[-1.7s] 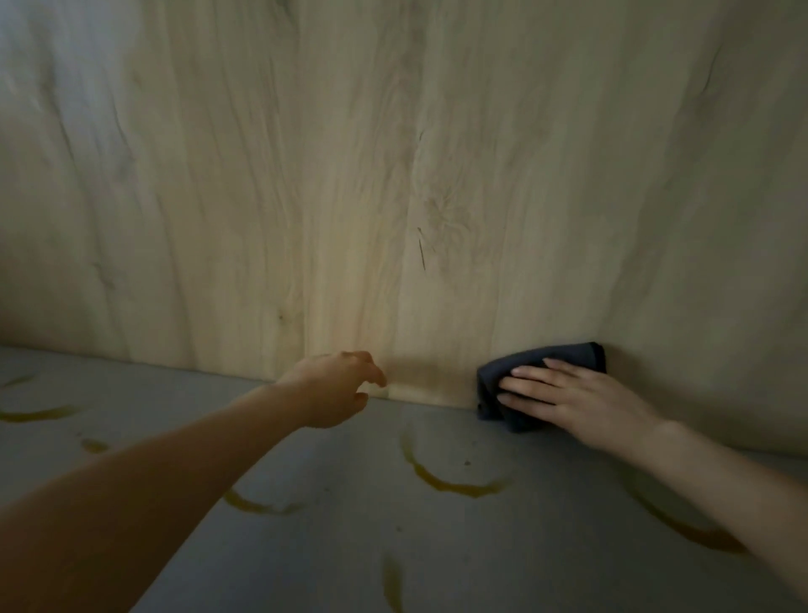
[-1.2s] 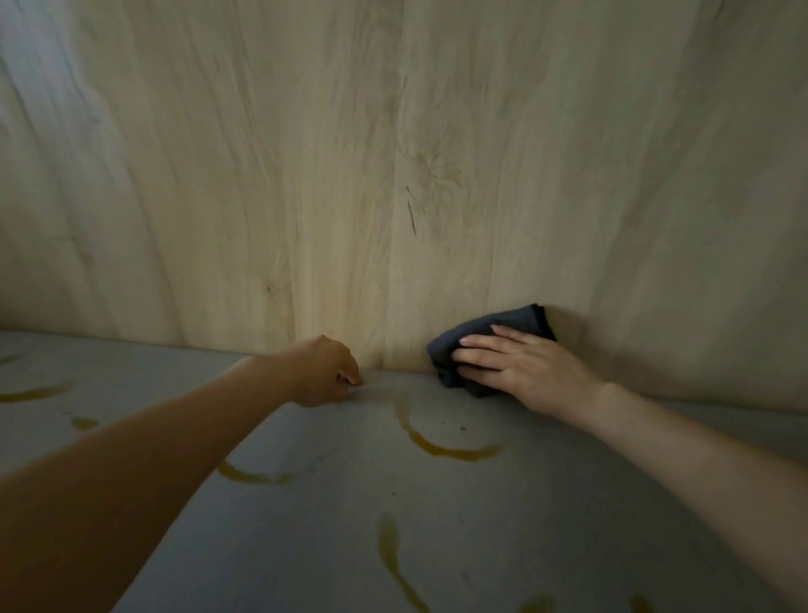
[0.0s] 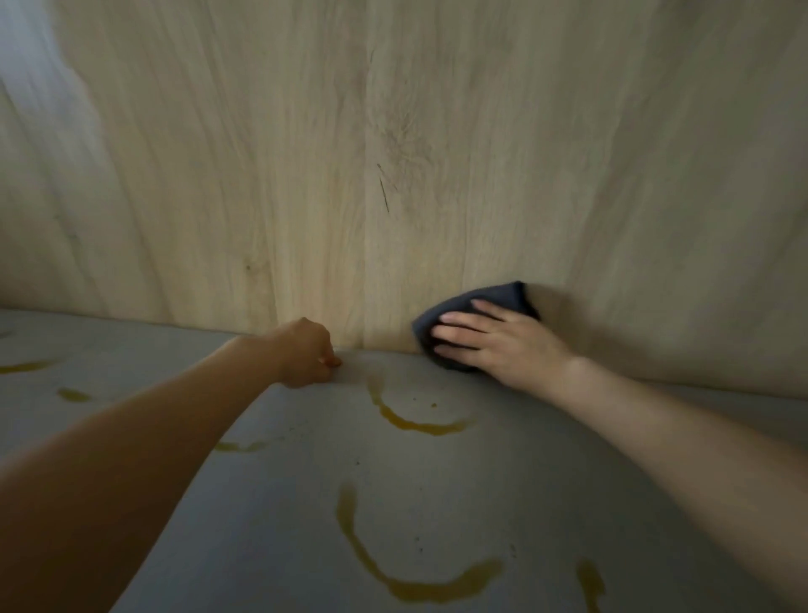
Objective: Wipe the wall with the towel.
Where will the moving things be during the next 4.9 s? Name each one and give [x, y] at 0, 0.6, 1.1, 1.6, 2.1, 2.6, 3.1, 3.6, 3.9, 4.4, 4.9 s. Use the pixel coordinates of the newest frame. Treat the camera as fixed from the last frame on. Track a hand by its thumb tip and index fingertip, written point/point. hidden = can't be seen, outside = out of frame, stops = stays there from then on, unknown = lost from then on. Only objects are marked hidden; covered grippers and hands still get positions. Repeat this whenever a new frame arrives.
dark gray folded towel: [475, 324] [443, 321] [384, 315] [349, 181] [349, 127] [337, 1] outside outside outside outside outside
left hand: [335, 368]/[333, 361] [338, 361]/[350, 352] [241, 352]/[272, 339] [254, 306]/[283, 296] [211, 81]/[237, 13] outside outside outside outside outside outside
right hand: [479, 347]/[453, 342] [448, 344]/[420, 339] [394, 348]/[382, 349] [384, 214]/[295, 161] [365, 148]/[294, 89] [355, 28]/outside outside outside outside outside outside

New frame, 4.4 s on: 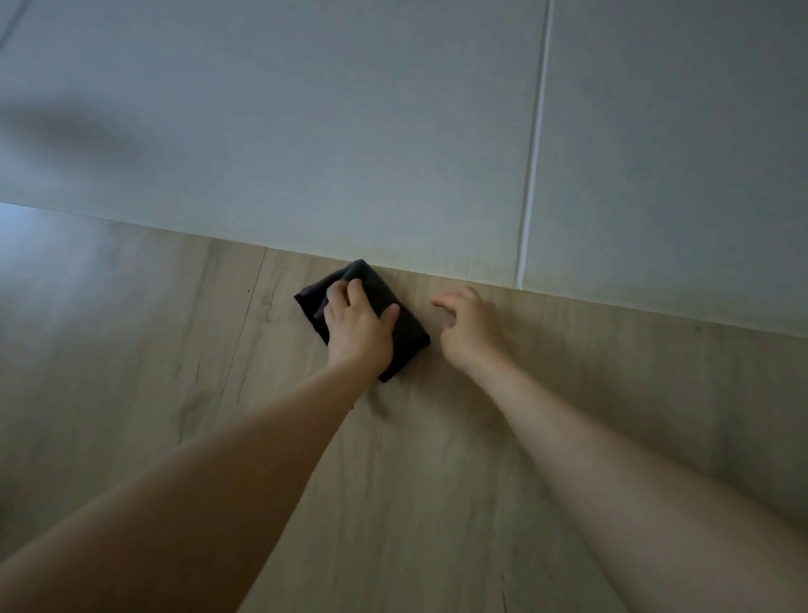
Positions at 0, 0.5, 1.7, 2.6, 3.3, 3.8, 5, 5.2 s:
dark gray folded towel: [361, 319] [308, 291] [366, 427] [316, 525] [404, 555] [461, 519] outside outside
left hand: [386, 300]/[351, 277] [361, 300]/[324, 255] [408, 453]/[390, 394] [345, 551]/[346, 487] [341, 561]/[366, 535] [296, 602]/[318, 567] outside outside
right hand: [446, 320]/[429, 290] [463, 350]/[451, 305] [452, 462]/[458, 405] [476, 555]/[473, 484] [376, 573]/[423, 518] [475, 552]/[456, 490] outside outside

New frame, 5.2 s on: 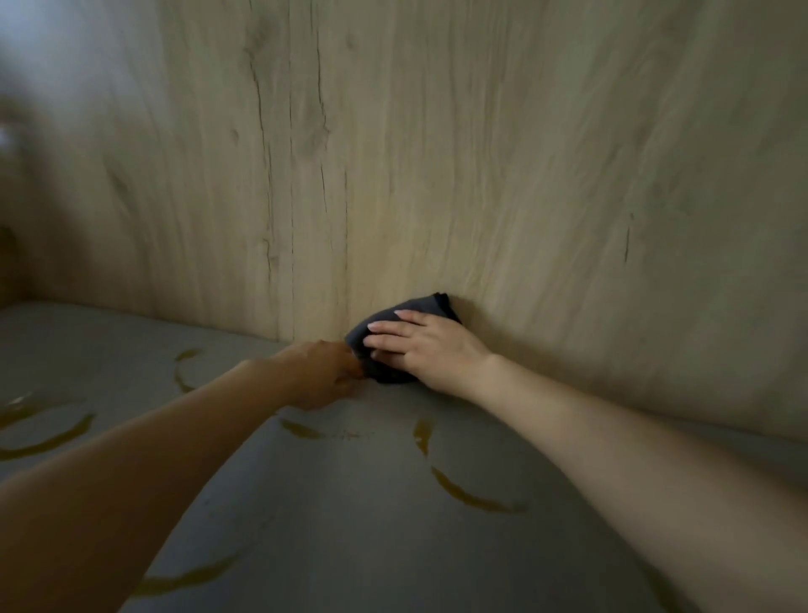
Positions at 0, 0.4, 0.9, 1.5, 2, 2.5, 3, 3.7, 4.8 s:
dark gray folded towel: [404, 335] [508, 355] [542, 367] [473, 357] [390, 332] [356, 326] [336, 324] [349, 333] [434, 67]
left hand: [362, 377]/[375, 368] [359, 377]/[369, 367] [359, 376]/[367, 368] [289, 362]/[298, 352] [288, 364]/[299, 352] [293, 361]/[301, 351] [292, 363]/[306, 354] [286, 367]/[287, 359] [322, 3]/outside
right hand: [398, 354]/[370, 350] [510, 375]/[492, 372] [560, 380]/[517, 370] [485, 371]/[449, 364] [400, 338]/[368, 334] [367, 337]/[338, 327] [334, 343]/[297, 329] [340, 343]/[308, 329] [433, 116]/[397, 33]

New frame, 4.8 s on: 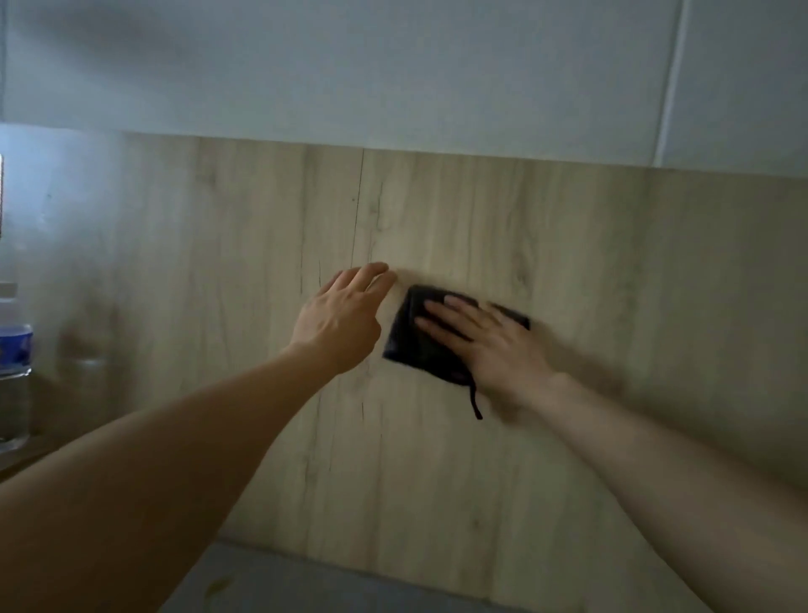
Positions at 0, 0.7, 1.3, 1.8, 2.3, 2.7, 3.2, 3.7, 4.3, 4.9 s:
dark gray folded towel: [452, 334] [561, 207] [467, 201] [434, 203] [370, 274] [348, 340] [364, 386] [405, 404] [396, 500] [338, 550]
left hand: [375, 307]/[396, 256] [396, 268]/[408, 206] [293, 266]/[289, 205] [294, 271]/[289, 210] [289, 338]/[289, 274] [291, 353]/[292, 290] [295, 400]/[312, 344] [310, 460]/[326, 397] [287, 565]/[316, 525] [291, 588]/[297, 580]
right hand: [452, 364]/[425, 314] [529, 224]/[562, 163] [443, 216]/[463, 153] [426, 231]/[414, 162] [383, 292]/[337, 239] [353, 358]/[307, 315] [372, 407]/[328, 364] [414, 441]/[371, 392] [406, 516]/[375, 489] [326, 553]/[310, 545]

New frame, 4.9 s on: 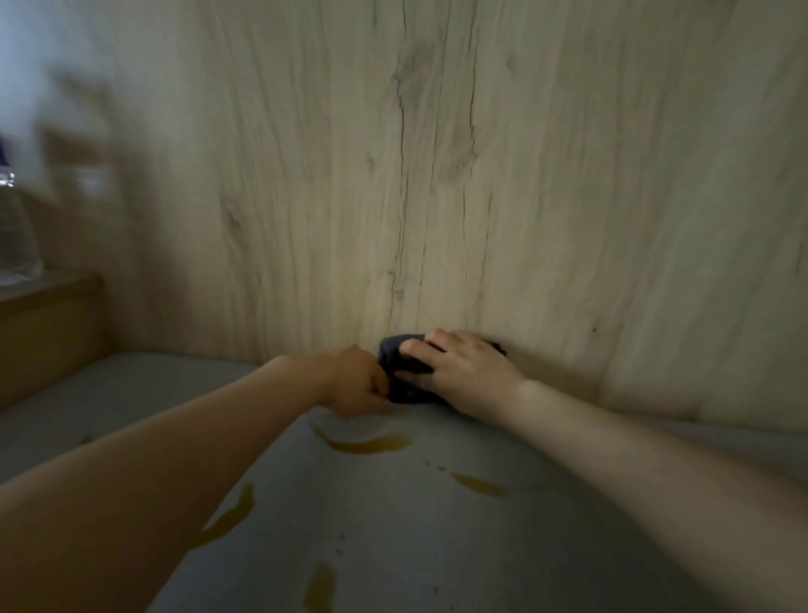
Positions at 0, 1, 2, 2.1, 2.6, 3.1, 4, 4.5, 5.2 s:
dark gray folded towel: [433, 367] [441, 365] [389, 159] [411, 13] outside outside outside outside outside
left hand: [388, 402]/[388, 399] [290, 384]/[301, 381] [288, 211]/[306, 199] [292, 157]/[308, 142] outside outside outside outside outside
right hand: [423, 369]/[399, 366] [449, 369]/[415, 366] [407, 169]/[361, 150] [414, 50]/outside outside outside outside outside [403, 48]/outside

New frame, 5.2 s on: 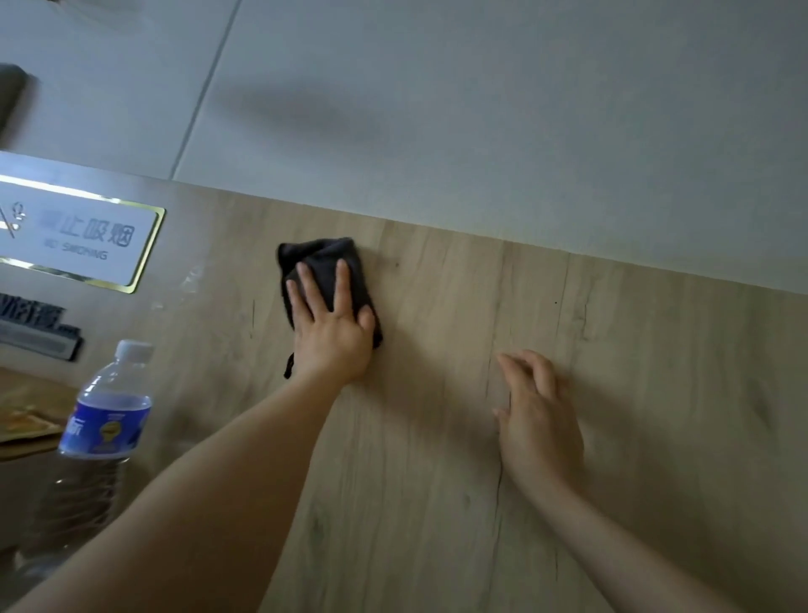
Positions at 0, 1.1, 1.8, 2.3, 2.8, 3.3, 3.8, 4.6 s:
dark gray folded towel: [327, 293] [354, 431] [251, 488] [355, 508] [458, 568] [481, 601] [214, 546] outside
left hand: [368, 304]/[341, 261] [396, 452]/[373, 397] [308, 478]/[260, 447] [406, 554]/[391, 487] [439, 605]/[464, 548] outside/[313, 556] outside outside
right hand: [504, 410]/[502, 353] [509, 513]/[521, 449] [459, 553]/[466, 484] [481, 588]/[496, 516] [455, 560]/[475, 513] outside/[469, 561] [198, 559]/[168, 518] outside

